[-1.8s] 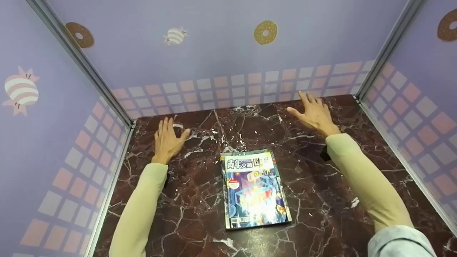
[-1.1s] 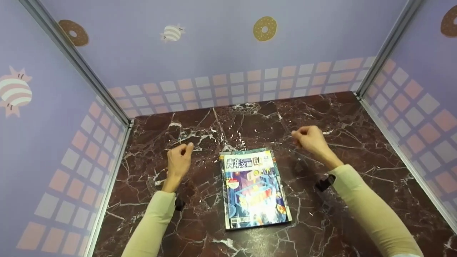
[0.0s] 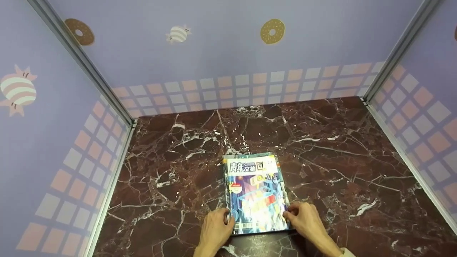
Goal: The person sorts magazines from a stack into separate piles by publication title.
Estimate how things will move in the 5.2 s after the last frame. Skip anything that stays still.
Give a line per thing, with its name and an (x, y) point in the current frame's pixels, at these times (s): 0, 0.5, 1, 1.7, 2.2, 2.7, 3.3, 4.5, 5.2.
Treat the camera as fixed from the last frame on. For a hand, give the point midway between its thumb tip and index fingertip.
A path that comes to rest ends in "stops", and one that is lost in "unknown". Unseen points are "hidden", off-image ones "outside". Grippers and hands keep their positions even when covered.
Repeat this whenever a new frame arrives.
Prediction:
blue-purple cartoon cover magazine: (257, 193) (257, 194) (254, 193) (255, 187) (253, 173) (250, 153) (247, 136) (244, 127) (244, 128)
left hand: (230, 211) (233, 219) (236, 222) (232, 215) (232, 198) (230, 176) (229, 156) (226, 145) (226, 146)
right hand: (281, 210) (282, 217) (278, 219) (279, 212) (276, 196) (272, 174) (268, 151) (261, 140) (262, 142)

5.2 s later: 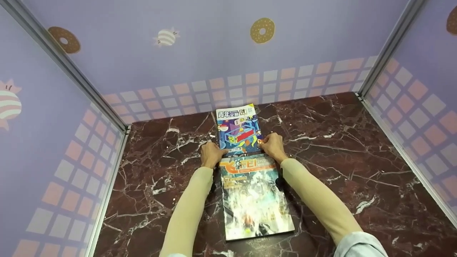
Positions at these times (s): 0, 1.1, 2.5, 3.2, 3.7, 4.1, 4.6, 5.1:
left hand: (221, 149) (212, 165) (228, 220) (229, 223) (230, 222) (231, 223) (232, 226) (237, 225)
right hand: (258, 143) (267, 155) (282, 212) (282, 217) (284, 218) (284, 217) (285, 217) (289, 216)

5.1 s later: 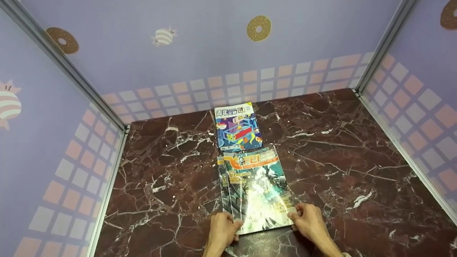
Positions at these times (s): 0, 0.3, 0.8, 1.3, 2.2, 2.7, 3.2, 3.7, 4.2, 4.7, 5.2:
teal magazine with orange title: (258, 188) (259, 187) (264, 186) (272, 174) (283, 146) (286, 134) (287, 121) stops
left hand: (236, 221) (238, 220) (242, 216) (249, 204) (257, 175) (263, 159) (265, 145) (269, 139) stops
right hand: (288, 211) (290, 212) (294, 208) (301, 197) (310, 168) (312, 153) (314, 139) (314, 132) stops

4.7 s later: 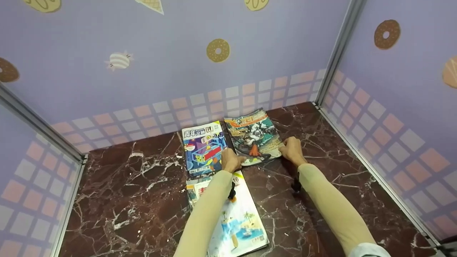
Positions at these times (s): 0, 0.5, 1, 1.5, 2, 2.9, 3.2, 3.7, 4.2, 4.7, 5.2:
left hand: (241, 157) (239, 156) (236, 156) (232, 145) (225, 165) (208, 224) (210, 241) (212, 248) (212, 249) (216, 249) (217, 249)
right hand: (281, 147) (281, 148) (283, 148) (273, 153) (268, 172) (260, 211) (258, 220) (257, 227) stops

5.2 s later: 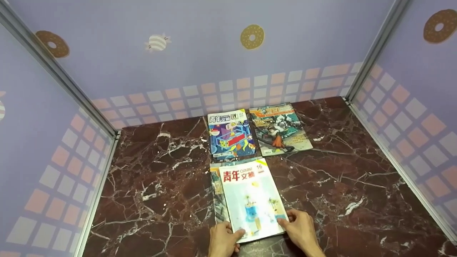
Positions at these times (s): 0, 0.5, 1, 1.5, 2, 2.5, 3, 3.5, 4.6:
white magazine with red title: (252, 199) (256, 197) (249, 190) (234, 178) (219, 169) (207, 162) (195, 156) (185, 149) (185, 142)
left hand: (237, 230) (238, 228) (232, 222) (219, 210) (204, 201) (191, 191) (180, 184) (172, 173) (168, 161)
right hand: (277, 215) (280, 214) (274, 206) (260, 194) (244, 183) (231, 175) (220, 169) (210, 162) (203, 151)

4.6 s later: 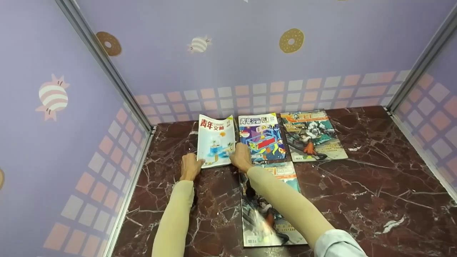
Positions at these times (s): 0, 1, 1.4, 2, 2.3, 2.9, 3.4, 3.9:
left hand: (198, 158) (197, 157) (195, 154) (204, 152) (211, 154) (224, 178) (233, 199) (242, 213)
right hand: (232, 152) (231, 153) (231, 154) (247, 157) (255, 158) (290, 172) (309, 192) (309, 210)

